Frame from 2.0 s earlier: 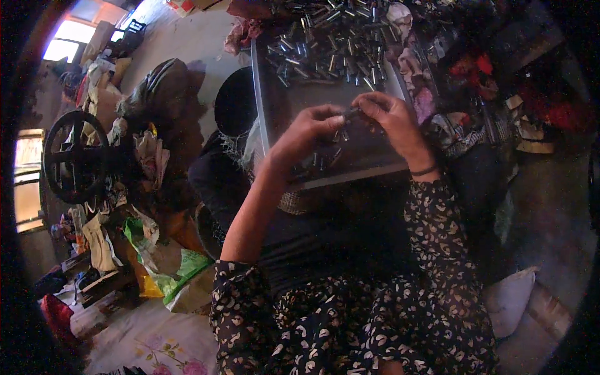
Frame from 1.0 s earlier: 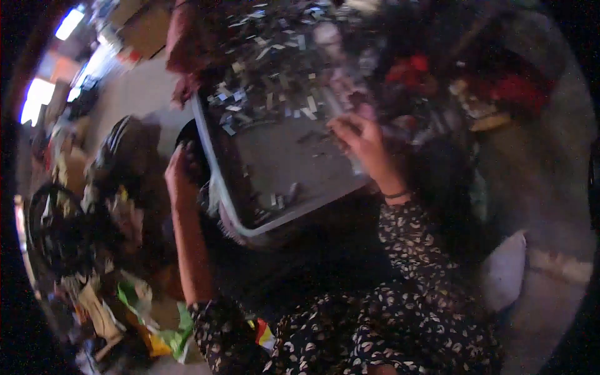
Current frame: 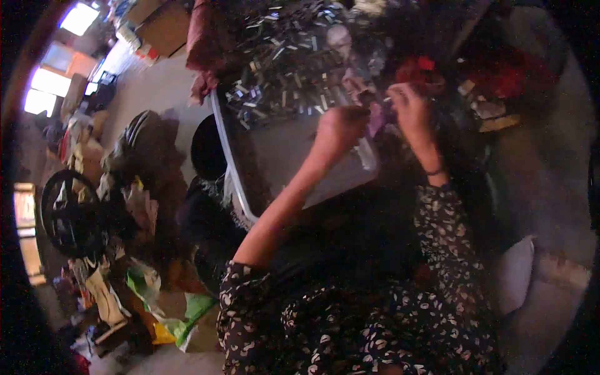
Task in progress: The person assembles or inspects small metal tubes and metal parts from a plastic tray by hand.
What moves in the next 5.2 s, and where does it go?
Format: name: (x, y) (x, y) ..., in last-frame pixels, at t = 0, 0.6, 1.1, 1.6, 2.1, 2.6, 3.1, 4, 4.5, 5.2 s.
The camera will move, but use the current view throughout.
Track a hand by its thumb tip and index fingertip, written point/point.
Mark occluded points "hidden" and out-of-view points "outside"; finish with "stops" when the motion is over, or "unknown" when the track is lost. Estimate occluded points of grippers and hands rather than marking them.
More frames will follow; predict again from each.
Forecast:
press handwheel with red cloth wrap: (506, 47) (506, 47) (506, 47) (506, 47) (506, 47) (506, 47) (506, 47) outside (487, 9) (480, 31)
small metal tube assembly: (364, 112) hidden hidden hidden (354, 133) (352, 135) (370, 111) (350, 57) (364, 47) (303, 67)
left hand: (363, 119)/(364, 118) (344, 138)/(342, 137) (346, 141)/(343, 141) (349, 139)/(344, 139) (346, 129)/(353, 138) (353, 141)/(353, 141) (362, 113)/(360, 117) (364, 54)/(366, 60) (370, 41)/(368, 48) (302, 65)/(309, 60)
right hand: (390, 91)/(391, 87) (333, 187)/(333, 181) (349, 170)/(342, 163) (351, 159)/(345, 154) (372, 123)/(370, 120) (359, 128)/(360, 122) (512, 94)/(532, 91) unknown

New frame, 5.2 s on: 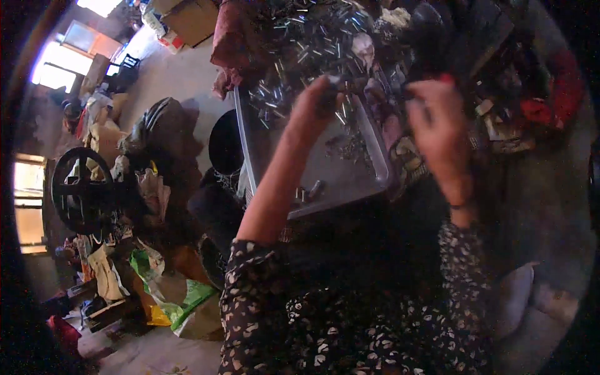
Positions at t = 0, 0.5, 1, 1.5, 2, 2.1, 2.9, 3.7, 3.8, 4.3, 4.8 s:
small metal tube assembly: hidden hidden hidden (251, 152) (293, 145) (299, 151) hidden (310, 137) (312, 137) stops
shiny metal sleeve: hidden hidden hidden hidden (343, 125) (338, 127) (335, 139) (325, 134) hidden hidden hidden
left hand: (331, 82)/(338, 78) (306, 158)/(309, 159) (316, 182)/(313, 175) (240, 145)/(252, 134) (293, 145)/(296, 143) (297, 151)/(299, 152) (307, 191)/(303, 180) (303, 141)/(309, 135) (304, 142)/(310, 135) (308, 146)/(311, 137) (307, 147)/(310, 139)
right hand: (422, 103)/(421, 88) (334, 146)/(335, 139) (339, 142)/(339, 132) (309, 133)/(302, 128) (344, 129)/(344, 122) (342, 129)/(342, 123) (339, 141)/(336, 135) (329, 123)/(328, 126) (329, 123)/(326, 128) (326, 127)/(324, 131) (326, 128)/(324, 130)

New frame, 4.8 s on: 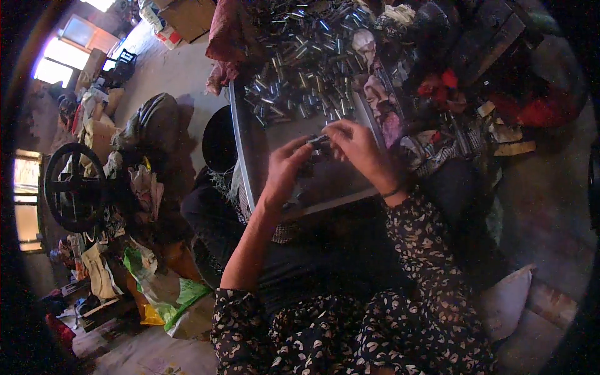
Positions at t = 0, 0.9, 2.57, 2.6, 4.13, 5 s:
press handwheel with red cloth wrap: (527, 67) (527, 67) (527, 67) (527, 67) (519, 47) hidden
small metal tube assembly: (317, 141) (319, 142) (375, 123) (376, 120) (372, 77) (387, 74)
left hand: (309, 148)/(311, 140) (310, 150)/(317, 149) (372, 121)/(381, 128) (374, 121)/(382, 127) (376, 78)/(378, 80) (383, 70)/(384, 75)
right hand: (328, 130)/(326, 132) (326, 132)/(327, 132) (406, 98)/(409, 101) (405, 99)/(406, 103) unknown

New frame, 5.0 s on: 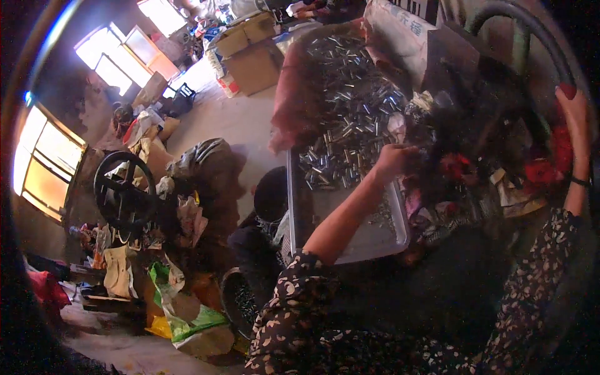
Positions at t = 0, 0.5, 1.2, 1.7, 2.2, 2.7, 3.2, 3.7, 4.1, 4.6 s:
press handwheel with red cloth wrap: hidden hidden (535, 119) (525, 134) stops
small metal tube assembly: (420, 151) (421, 151) (419, 143) (339, 173) hidden hidden hidden hidden hidden hidden
small metal tube assembly: hidden hidden hidden hidden hidden (344, 222) (350, 209) stops
left hand: (416, 147)/(418, 152) (418, 150)/(418, 153) (421, 142)/(419, 150) (332, 170)/(341, 167) (334, 237)/(332, 234) (343, 224)/(343, 224) (345, 212)/(349, 211) stops

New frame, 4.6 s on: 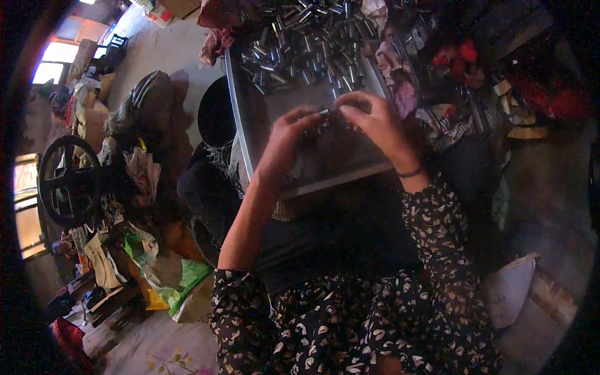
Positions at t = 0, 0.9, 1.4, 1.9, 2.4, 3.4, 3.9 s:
small metal tube assembly: (326, 112) (330, 115) (327, 117) (334, 118) (336, 121) (326, 104) (333, 110)
left hand: (316, 115)/(320, 113) (316, 118)/(325, 122) (315, 118)/(322, 126) (325, 128)/(330, 126) (330, 119)/(337, 126) (320, 107)/(327, 108) (325, 112)/(333, 114)
right hand: (343, 110)/(340, 103) (344, 113)/(338, 106) (337, 109)/(334, 109) (366, 95)/(366, 95) (437, 58)/(440, 57) (340, 94)/(340, 94) (341, 100)/(338, 102)

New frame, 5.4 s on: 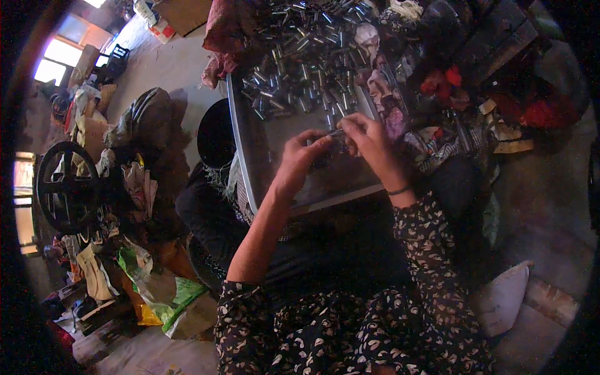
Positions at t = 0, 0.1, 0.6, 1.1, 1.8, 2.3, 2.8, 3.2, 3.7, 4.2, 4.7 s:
press handwheel with red cloth wrap: (530, 67) (530, 67) (530, 67) (530, 67) (530, 67) (532, 77) (528, 69) (530, 64) (533, 80) (516, 79) (516, 79)
small metal tube assembly: (335, 134) (336, 133) (333, 135) (331, 136) (363, 136) (372, 88) (375, 74) (385, 66) (381, 65) (292, 114) hidden
left hand: (327, 138)/(329, 139) (328, 138)/(330, 139) (327, 139)/(329, 141) (332, 138)/(334, 142) (354, 136)/(352, 138) (366, 89)/(369, 86) (370, 71)/(372, 76) (388, 65)/(387, 74) (376, 63)/(376, 67) (284, 117)/(288, 114) (258, 157)/(255, 158)
right hand: (345, 121)/(342, 127) (347, 120)/(345, 125) (343, 122)/(339, 128) (340, 125)/(335, 132) (534, 118)/(553, 122) (546, 82)/(568, 101) unknown

